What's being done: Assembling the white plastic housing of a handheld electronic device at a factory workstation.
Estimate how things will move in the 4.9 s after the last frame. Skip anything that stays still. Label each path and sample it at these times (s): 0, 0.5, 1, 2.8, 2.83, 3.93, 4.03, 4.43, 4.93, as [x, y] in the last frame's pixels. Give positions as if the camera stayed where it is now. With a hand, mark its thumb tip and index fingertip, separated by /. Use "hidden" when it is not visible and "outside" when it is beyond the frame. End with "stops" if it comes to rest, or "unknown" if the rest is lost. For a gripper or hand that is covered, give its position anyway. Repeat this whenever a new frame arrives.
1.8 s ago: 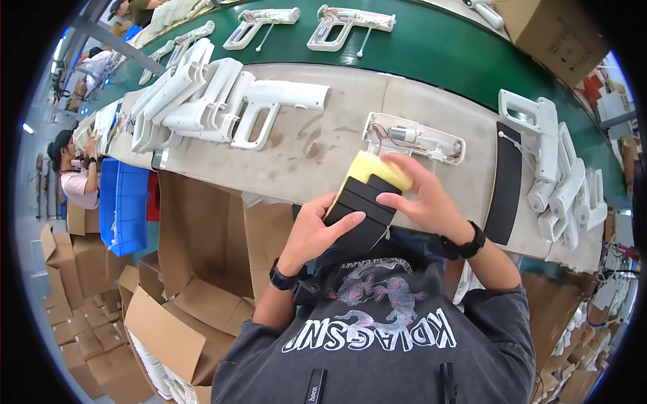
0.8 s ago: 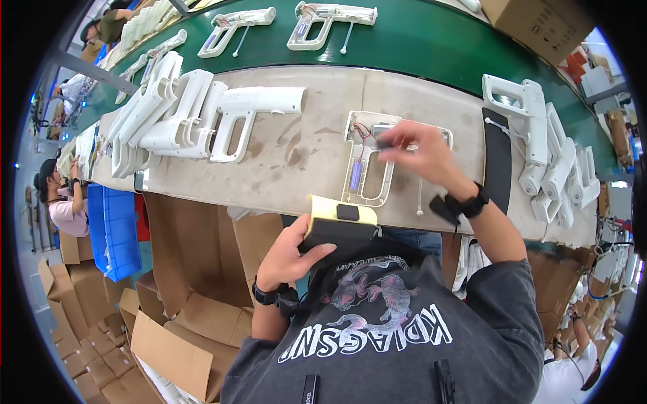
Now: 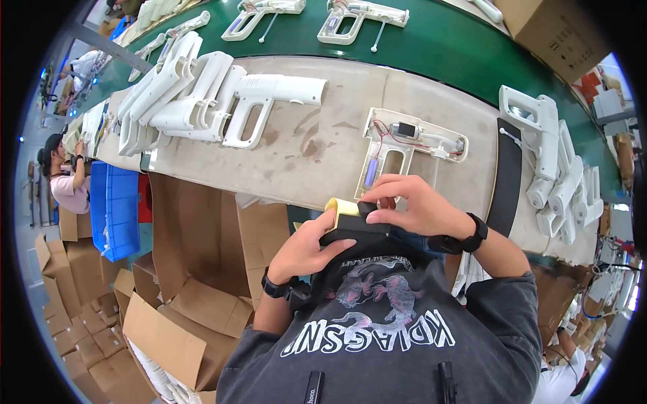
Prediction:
black foam pad sheet with yellow backing: [356, 228] [302, 204] [299, 228] [334, 167] [333, 167] [306, 222] [299, 220] [324, 227] [363, 220]
white plastic housing cover: [269, 94] [269, 94] [263, 95] [409, 138] [411, 138] [607, 243] [597, 257] [576, 244] hidden
small black foam pad: [367, 209] [372, 171] [370, 173] hidden hidden hidden hidden hidden hidden
left hand: [350, 244]/[353, 216] [294, 207]/[286, 175] [271, 202]/[281, 195] [369, 124]/[359, 132] [369, 125]/[360, 135] [321, 174]/[332, 155] [316, 172]/[325, 154] [344, 182]/[353, 158] [361, 187]/[365, 155]
right hand: [375, 219]/[366, 200] [394, 172]/[367, 165] [313, 95]/[307, 77] [445, 145]/[445, 138] [445, 146]/[445, 139] [595, 262]/[591, 256] [590, 263]/[586, 260] [570, 244]/[561, 248] [531, 153]/[523, 137]

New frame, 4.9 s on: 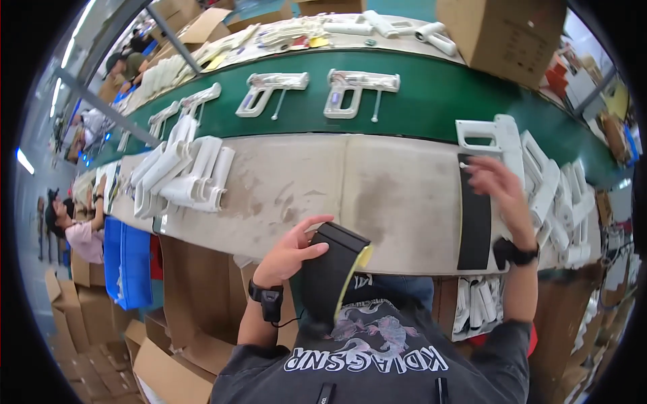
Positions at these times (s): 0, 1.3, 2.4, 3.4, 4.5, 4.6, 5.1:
black foam pad sheet with yellow backing: [332, 271] [314, 266] [327, 272] [310, 279] [296, 294] [296, 294] [289, 291]
white housing half with motor and wiring: [357, 86] [366, 193] [372, 200] stops
small black foam pad: hidden hidden [329, 254] [340, 225] stops
left hand: [325, 244]/[330, 216] [300, 264]/[306, 242] [319, 278]/[319, 258] [302, 285]/[303, 265] [281, 285]/[287, 275] [281, 285]/[287, 276] [276, 286]/[280, 273]
right hand: [487, 177]/[479, 163] [356, 259]/[357, 252] [368, 192]/[362, 181] [353, 227]/[336, 221] [199, 126]/[181, 128] [198, 124]/[182, 128] [199, 122]/[187, 134]

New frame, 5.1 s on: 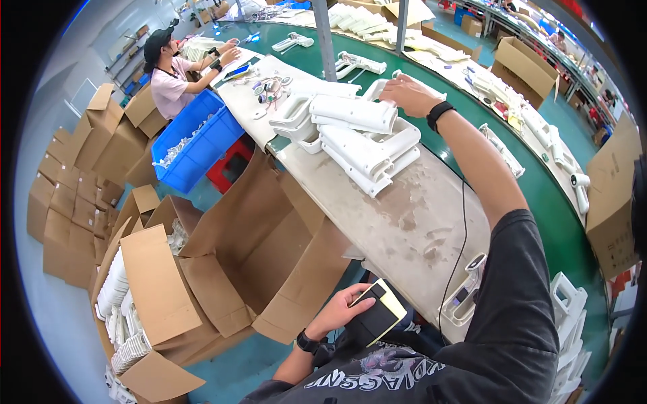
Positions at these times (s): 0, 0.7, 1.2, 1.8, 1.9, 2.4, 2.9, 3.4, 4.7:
black foam pad sheet with yellow backing: [377, 311] [426, 290] [432, 334] [406, 299] [403, 298] [416, 291] [428, 271] stops
white plastic housing cover: [379, 91] [465, 248] [464, 303] [489, 278] [488, 278] [484, 278] stops
left hand: [373, 300]/[377, 288] [445, 291]/[444, 269] [444, 305]/[449, 296] [424, 254]/[418, 283] [421, 252]/[417, 278] [434, 254]/[430, 272] [470, 245]/[447, 248] [474, 252]/[449, 248] [469, 252]/[444, 253]
right hand: [403, 102]/[383, 101] [437, 314]/[458, 291] [490, 329]/[505, 295] [502, 308]/[521, 285] [501, 308]/[520, 286] [498, 309]/[516, 286] [499, 311]/[517, 286] [497, 311]/[514, 288] [505, 302]/[511, 283]

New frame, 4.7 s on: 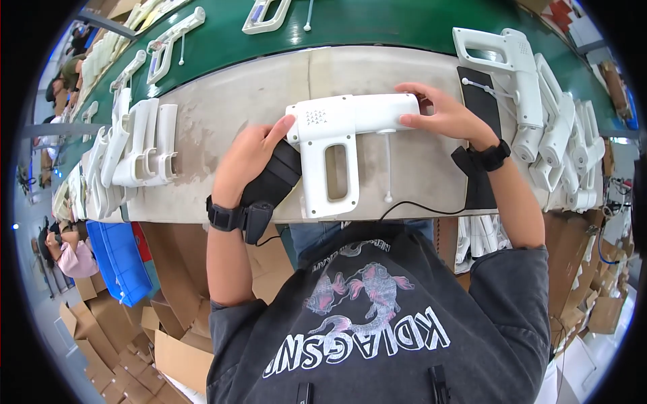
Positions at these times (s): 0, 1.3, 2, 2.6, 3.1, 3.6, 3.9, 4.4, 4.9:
black foam pad sheet with yellow backing: [276, 175] [220, 156] stops
white housing half with motor and wiring: [354, 134] [313, 169] [310, 170] [312, 167] [317, 172] [325, 174] stops
white plastic housing cover: [343, 120] [348, 140] [344, 142] [345, 139] [352, 150] [355, 154] stops
left hand: [289, 119]/[279, 141] [326, 139]/[324, 100] [328, 145]/[321, 111] [330, 143]/[316, 100] [335, 149]/[326, 114] stops
right hand: [403, 120]/[397, 91] [347, 135]/[320, 94] [346, 141]/[316, 103] [348, 135]/[322, 98] [328, 133]/[310, 104] [329, 117]/[321, 103] [333, 115]/[324, 104] [329, 116]/[327, 103] [328, 119]/[326, 105]

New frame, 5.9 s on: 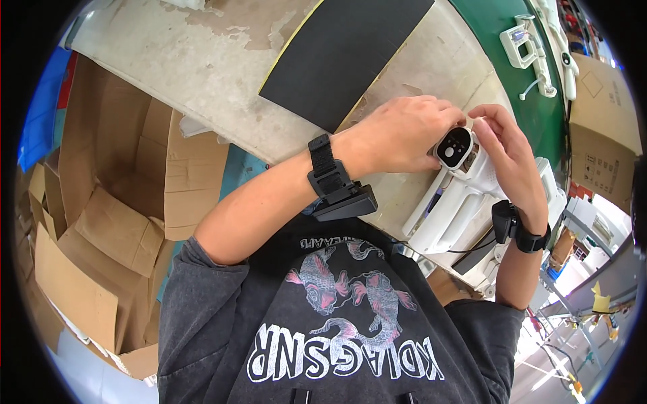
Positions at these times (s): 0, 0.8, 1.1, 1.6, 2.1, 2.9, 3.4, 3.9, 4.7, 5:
white housing half with motor and wiring: [434, 190] [437, 192] [439, 194] [437, 192] [440, 187] [466, 159] [467, 157] [453, 169] [465, 161] [464, 153]
white plastic housing cover: [470, 184] [467, 189] [467, 191] [468, 186] [478, 176] [531, 204] [505, 204] [530, 203] [530, 203] [508, 205]
small black foam pad: hidden hidden hidden hidden hidden [475, 153] [475, 153] [479, 155] [486, 159] [473, 147]
small black foam pad: hidden hidden hidden hidden hidden [427, 191] [423, 186] [438, 195] [436, 194] [418, 180]
left hand: [436, 160]/[458, 123] [440, 155]/[453, 122] [437, 155]/[449, 132] [437, 154]/[456, 128] [441, 159]/[471, 129] [420, 149]/[457, 116] [420, 142]/[457, 106] [437, 155]/[475, 99] [429, 148]/[474, 99] [417, 138]/[459, 89]
right hand: [473, 130]/[473, 122] [466, 138]/[470, 114] [463, 137]/[468, 118] [467, 143]/[477, 112] [478, 206]/[500, 143] [511, 209]/[537, 167] [504, 211]/[520, 181] [443, 164]/[467, 116] [479, 171]/[508, 131] [499, 223]/[519, 193]

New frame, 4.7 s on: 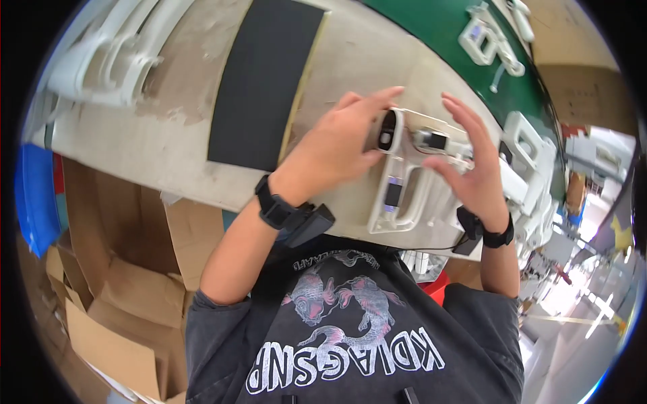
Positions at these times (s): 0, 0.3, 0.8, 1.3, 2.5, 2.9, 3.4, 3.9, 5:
white housing half with motor and wiring: [414, 151] [416, 142] [405, 131] [379, 142] [420, 153] [418, 149] [408, 153] [456, 257] hidden
white plastic housing cover: [508, 184] [488, 175] [511, 186] [446, 149] [467, 165] [462, 159] [451, 161] [503, 264] [524, 255]
small black foam pad: [437, 141] [424, 133] [409, 121] hidden hidden hidden hidden hidden hidden
small black foam pad: [393, 194] [376, 184] [357, 167] hidden hidden hidden hidden hidden hidden
left hand: [377, 151]/[402, 87] [362, 145]/[386, 82] [355, 133]/[376, 73] [353, 125]/[361, 68] [395, 144]/[416, 93] [396, 141]/[413, 96] [387, 157]/[392, 104] [456, 236]/[470, 185] [446, 151]/[444, 140]
right hand: [435, 155]/[451, 104] [488, 194]/[499, 158] [519, 206]/[533, 172] [440, 155]/[457, 113] [458, 166]/[476, 133] [454, 162]/[469, 134] [455, 165]/[457, 129] [478, 263]/[490, 232] [521, 252]/[511, 249]

